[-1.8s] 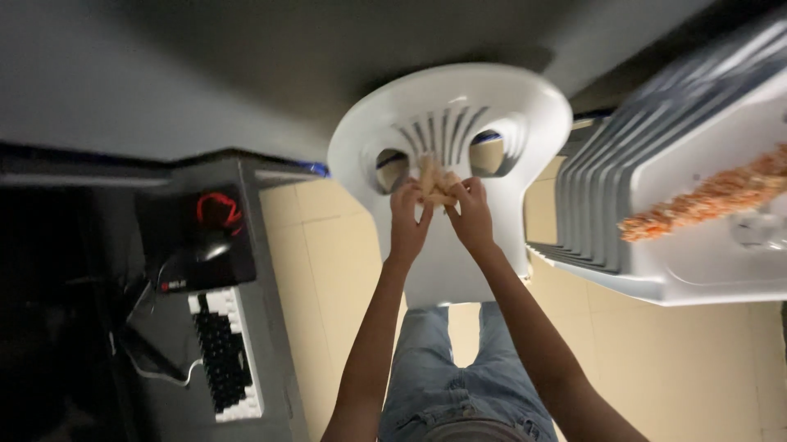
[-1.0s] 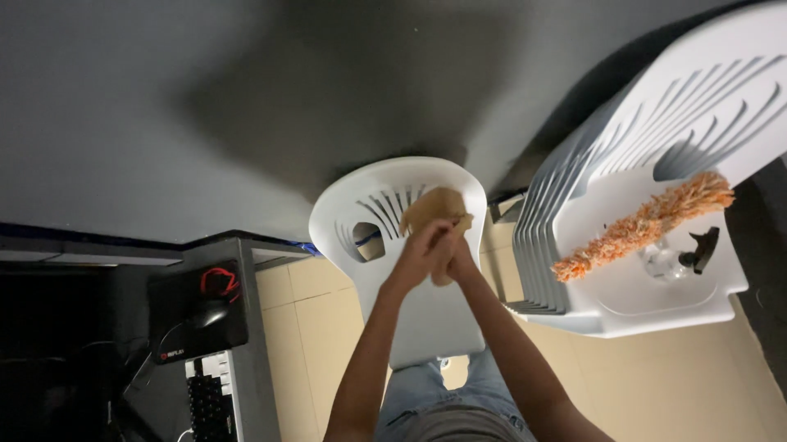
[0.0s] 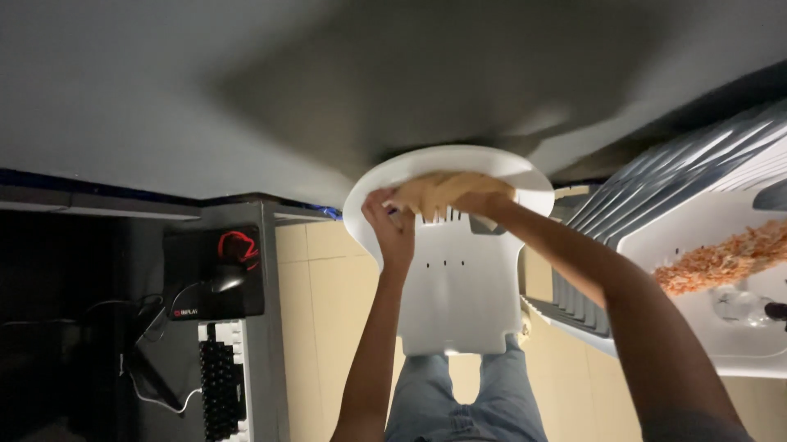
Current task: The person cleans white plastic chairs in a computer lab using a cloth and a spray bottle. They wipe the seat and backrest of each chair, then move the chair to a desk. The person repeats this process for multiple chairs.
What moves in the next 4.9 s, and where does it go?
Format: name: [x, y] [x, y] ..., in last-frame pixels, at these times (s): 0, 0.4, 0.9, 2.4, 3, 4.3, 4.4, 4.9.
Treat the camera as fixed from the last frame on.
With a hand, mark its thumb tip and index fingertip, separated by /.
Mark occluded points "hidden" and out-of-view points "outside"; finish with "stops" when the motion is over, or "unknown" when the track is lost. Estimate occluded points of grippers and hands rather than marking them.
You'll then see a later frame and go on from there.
tan cleaning cloth: [445, 193] [436, 188] [443, 210] [450, 240] [482, 188] [497, 267] [485, 277] [472, 287]
left hand: [407, 211]/[390, 190] [413, 221]/[391, 206] [428, 224]/[418, 216] [447, 266]/[427, 243] [495, 213]/[461, 185] [479, 287]/[467, 251] [466, 290]/[457, 264] [443, 292]/[435, 269]
right hand: [433, 208]/[441, 200] [420, 223]/[427, 213] [426, 215]/[430, 206] [423, 258]/[417, 238] [497, 209]/[492, 195] [479, 279]/[480, 263] [465, 287]/[463, 267] [452, 307]/[447, 287]

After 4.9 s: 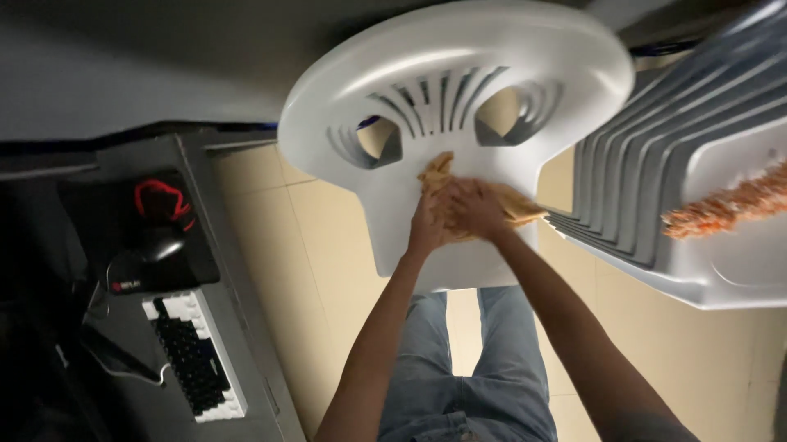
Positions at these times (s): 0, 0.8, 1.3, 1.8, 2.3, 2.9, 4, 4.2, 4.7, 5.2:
tan cleaning cloth: [473, 203] [410, 208] [416, 251] [458, 213] [452, 244] [498, 205] outside [785, 244] [773, 270] [773, 270]
left hand: [440, 212]/[429, 185] [377, 243]/[357, 229] [398, 271]/[367, 266] [438, 262]/[414, 248] [444, 267]/[420, 251] [508, 262]/[494, 233] [754, 273]/[777, 246] [738, 274]/[763, 248] [648, 264]/[657, 240] [457, 242]/[450, 222]
right hand: [451, 227]/[444, 204] [370, 217]/[373, 182] [380, 278]/[365, 257] [450, 225]/[440, 196] [434, 278]/[423, 248] [501, 213]/[493, 190] outside [776, 285]/outside [664, 279]/[679, 244] [508, 229]/[511, 205]

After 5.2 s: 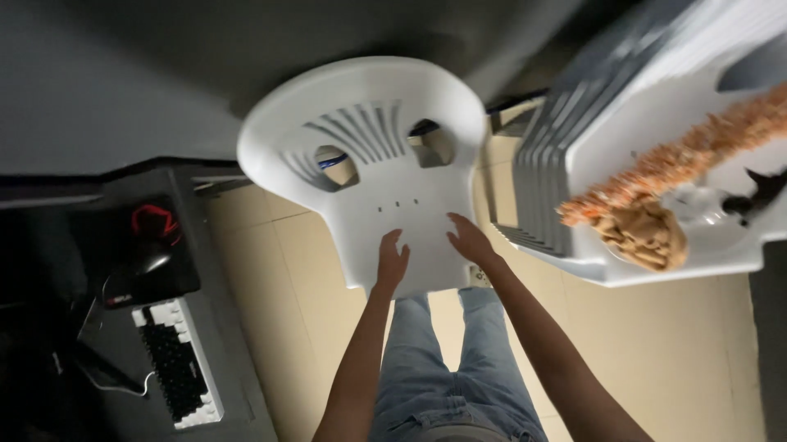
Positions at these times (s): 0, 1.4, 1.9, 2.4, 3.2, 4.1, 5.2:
white plastic chair: [389, 179] [390, 191] [389, 184] [385, 179] [397, 219] [359, 405] outside
left hand: [406, 245]/[400, 229] [364, 265]/[343, 261] [362, 266]/[341, 264] [352, 272]/[337, 266] [339, 321]/[334, 315] outside outside
right hand: [448, 233]/[450, 213] [450, 230]/[479, 234] [452, 227]/[482, 218] [458, 228]/[485, 220] [505, 280]/[519, 266] [469, 369]/[469, 334] outside

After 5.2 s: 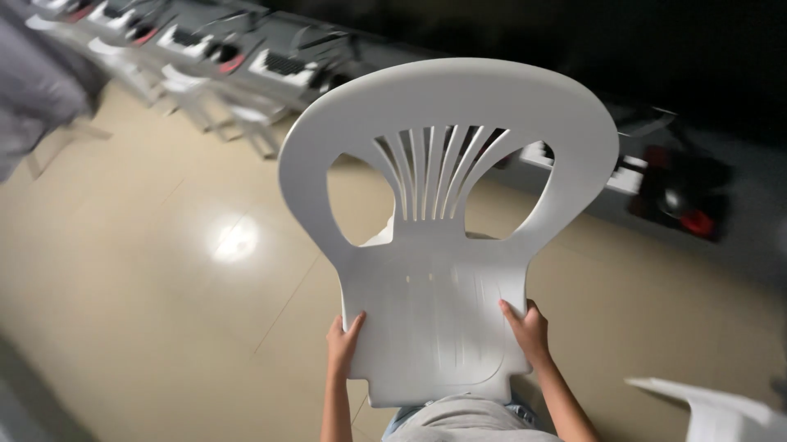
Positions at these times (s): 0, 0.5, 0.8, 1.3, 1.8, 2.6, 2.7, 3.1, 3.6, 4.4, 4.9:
white plastic chair: [430, 243] [354, 239] [347, 244] [326, 235] [276, 212] [264, 215] [265, 212] [268, 213] [260, 210] [256, 202] [254, 197]
left hand: [362, 314]/[355, 323] [331, 325]/[332, 336] [334, 335]/[334, 345] [317, 318]/[318, 330] [257, 284]/[258, 296] [232, 271]/[223, 280] [231, 265]/[230, 271] [224, 260]/[226, 269] [214, 256]/[219, 263] [204, 239]/[212, 239] [157, 218]/[159, 215]
right hand: [500, 304]/[513, 307] [434, 253]/[445, 246] [428, 252]/[438, 245] [400, 227]/[411, 230] [342, 214]/[361, 218] [325, 210]/[344, 210] [325, 208]/[343, 209] [326, 209]/[342, 208] [323, 206]/[339, 206] [322, 200]/[333, 202] [330, 203]/[341, 205]

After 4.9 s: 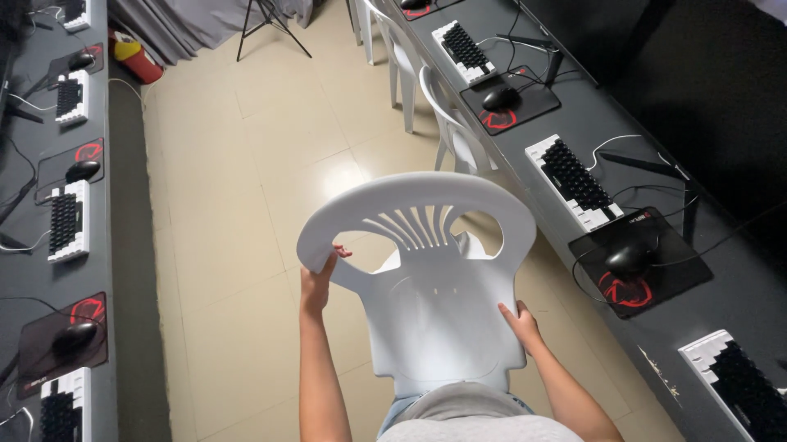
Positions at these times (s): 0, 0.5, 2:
white plastic chair: [432, 260] [440, 293] [466, 292]
left hand: [336, 251]/[339, 247] [352, 319]/[360, 305] [419, 332]/[410, 326]
right hand: [499, 304]/[506, 305] [509, 300]/[509, 300] [503, 266]/[508, 259]

